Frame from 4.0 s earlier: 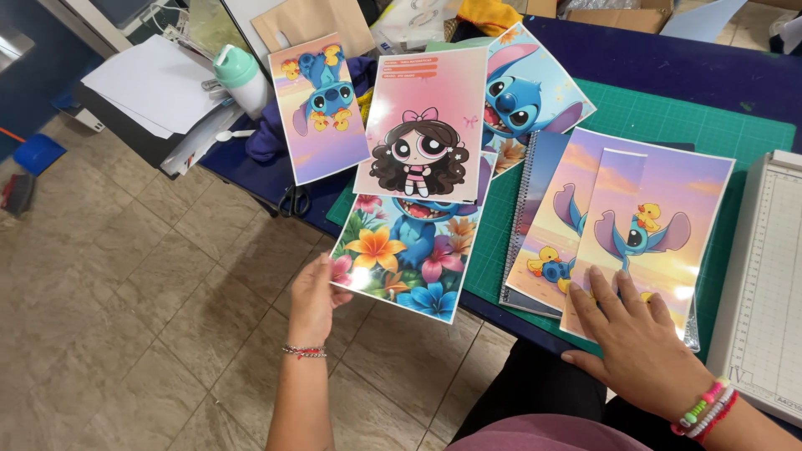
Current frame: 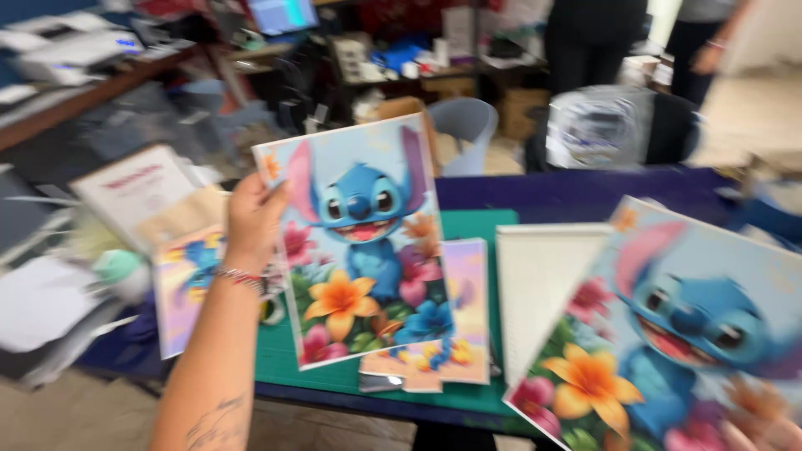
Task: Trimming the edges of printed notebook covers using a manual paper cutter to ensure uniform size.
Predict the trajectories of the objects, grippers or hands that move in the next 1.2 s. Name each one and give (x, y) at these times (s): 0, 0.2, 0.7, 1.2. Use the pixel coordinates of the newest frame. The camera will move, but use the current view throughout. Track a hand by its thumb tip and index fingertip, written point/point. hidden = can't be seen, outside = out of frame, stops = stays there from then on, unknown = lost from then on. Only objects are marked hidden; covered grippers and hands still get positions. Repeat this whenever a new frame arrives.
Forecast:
Stitch cover with flowers: hidden (674, 374) (693, 379) (643, 361)
Stitch cover with flowers: (355, 241) (393, 296) (374, 295) (251, 357)
left hand: (292, 184)/(292, 174) (337, 230)/(335, 226) (327, 242)/(324, 235) (224, 353)/(244, 366)

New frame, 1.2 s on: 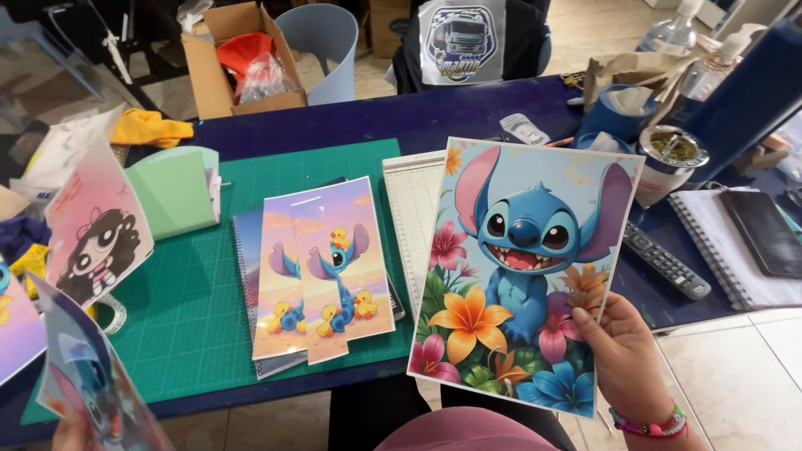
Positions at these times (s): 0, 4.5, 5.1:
Stitch cover with flowers: (523, 276) (553, 269) (362, 331)
Stitch cover with flowers: (90, 382) (129, 301) (129, 301)
spiral notebook stacked with loose printed covers: (316, 273) (277, 192) (292, 336)
left hand: (44, 389)/(87, 392) (202, 259)/(227, 250) (329, 417)/(349, 396)
right hand: (578, 312)/(576, 296) (605, 305)/(601, 282) (408, 333)/(403, 304)

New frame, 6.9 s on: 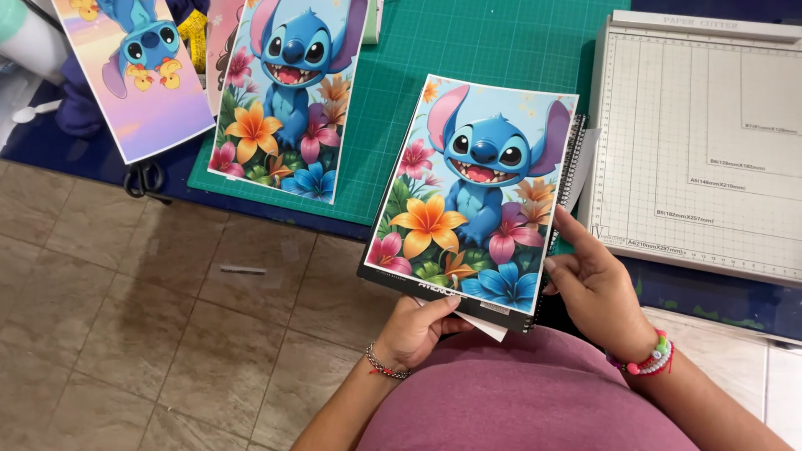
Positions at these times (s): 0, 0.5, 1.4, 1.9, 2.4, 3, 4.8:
Stitch cover with flowers: (474, 192) (464, 192) (564, 143) outside (705, 157) (709, 151) (592, 192)
spiral notebook stacked with loose printed covers: (445, 298) (443, 294) (439, 211) (440, 140) (450, 124) stops
left hand: (459, 300)/(464, 286) (458, 298)/(467, 283) (442, 276)/(452, 250) (441, 195)/(447, 195) (454, 234)/(452, 242) (692, 259)/(695, 189) (550, 241)/(558, 199)
right hand: (550, 266)/(559, 211) (542, 262)/(536, 229) (656, 223)/(657, 177) (746, 265)/(748, 235) outside (789, 349)/outside unknown

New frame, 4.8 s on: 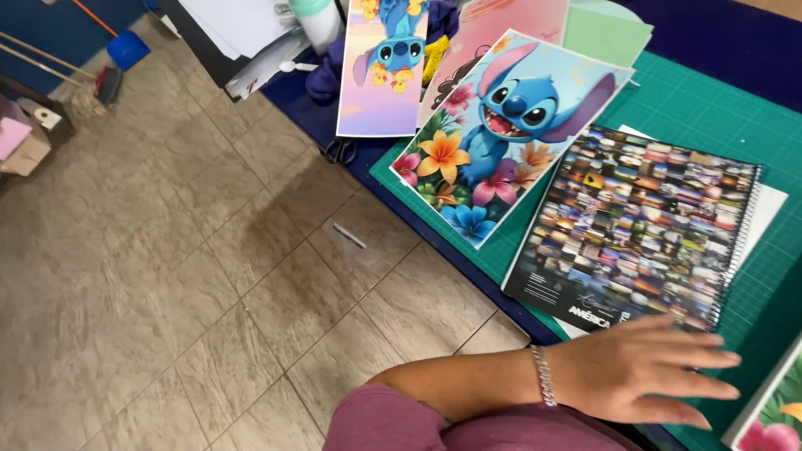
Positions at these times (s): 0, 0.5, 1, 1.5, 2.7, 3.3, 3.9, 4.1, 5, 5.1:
Stitch cover with flowers: (779, 411) (779, 411) (779, 411) outside outside outside outside outside outside outside
left hand: (691, 422)/(729, 391) (381, 149)/(383, 129) (455, 160)/(459, 147) outside outside outside outside outside outside outside

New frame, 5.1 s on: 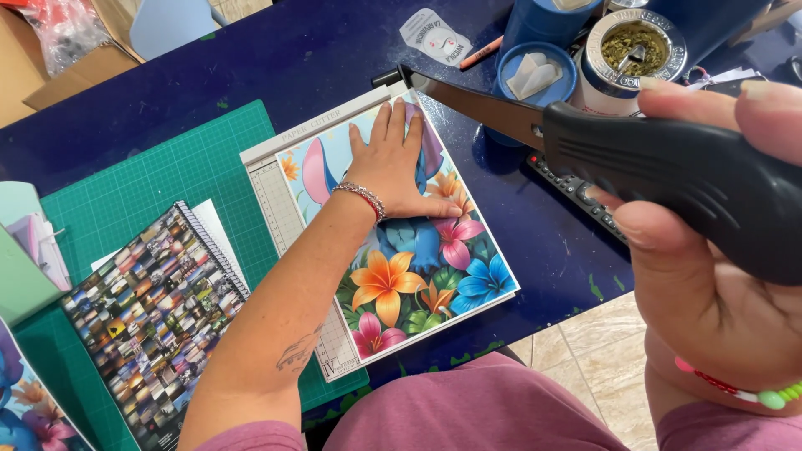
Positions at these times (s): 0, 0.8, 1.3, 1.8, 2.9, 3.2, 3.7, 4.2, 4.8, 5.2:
paper cutter blade arm with black handle: (683, 178) (654, 158) (644, 202) (646, 189) (634, 224) (634, 286) (594, 339) (565, 331) (554, 313) (551, 310)
right hand: (637, 209)/(738, 111) (647, 205)/(665, 115) (640, 244)/(661, 150) (645, 233)/(658, 146) (647, 265)/(657, 168) (631, 320)/(681, 287) (580, 355)/(604, 335) (569, 346)/(565, 303) (554, 345)/(557, 280) (557, 345)/(555, 286)

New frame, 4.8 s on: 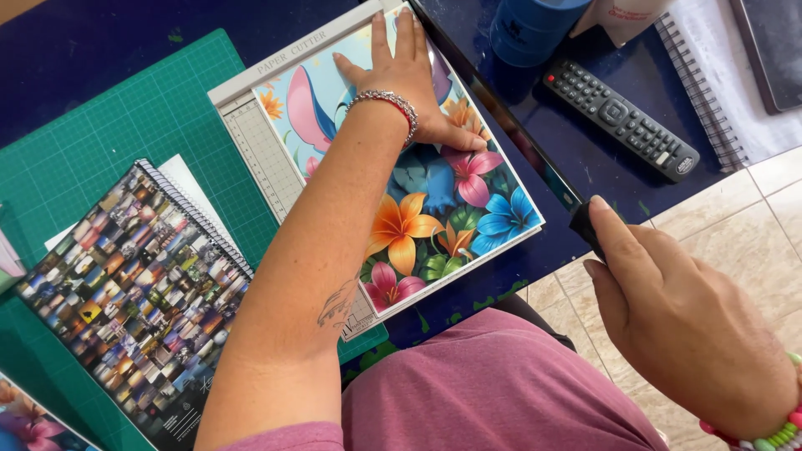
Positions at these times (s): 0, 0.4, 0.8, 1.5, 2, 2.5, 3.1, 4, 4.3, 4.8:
paper cutter blade arm with black handle: (597, 238) (589, 237) (581, 241) (571, 243) (571, 242) (570, 241) (572, 241) (566, 241) (566, 242) (585, 238)
left hand: (488, 156)/(419, 23) (488, 156)/(419, 22) (489, 151)/(422, 26) (487, 151)/(425, 21) (488, 152)/(422, 21) (490, 150)/(423, 25) (494, 148)/(424, 32) (494, 142)/(424, 89) (492, 146)/(424, 93) (491, 148)/(421, 18)
right hand: (597, 272)/(598, 201) (596, 274)/(594, 210) (586, 275)/(587, 217) (573, 276)/(574, 224) (575, 278)/(573, 222) (579, 279)/(574, 213) (581, 279)/(576, 213) (575, 269)/(573, 215) (573, 268)/(570, 217) (589, 270)/(591, 216)

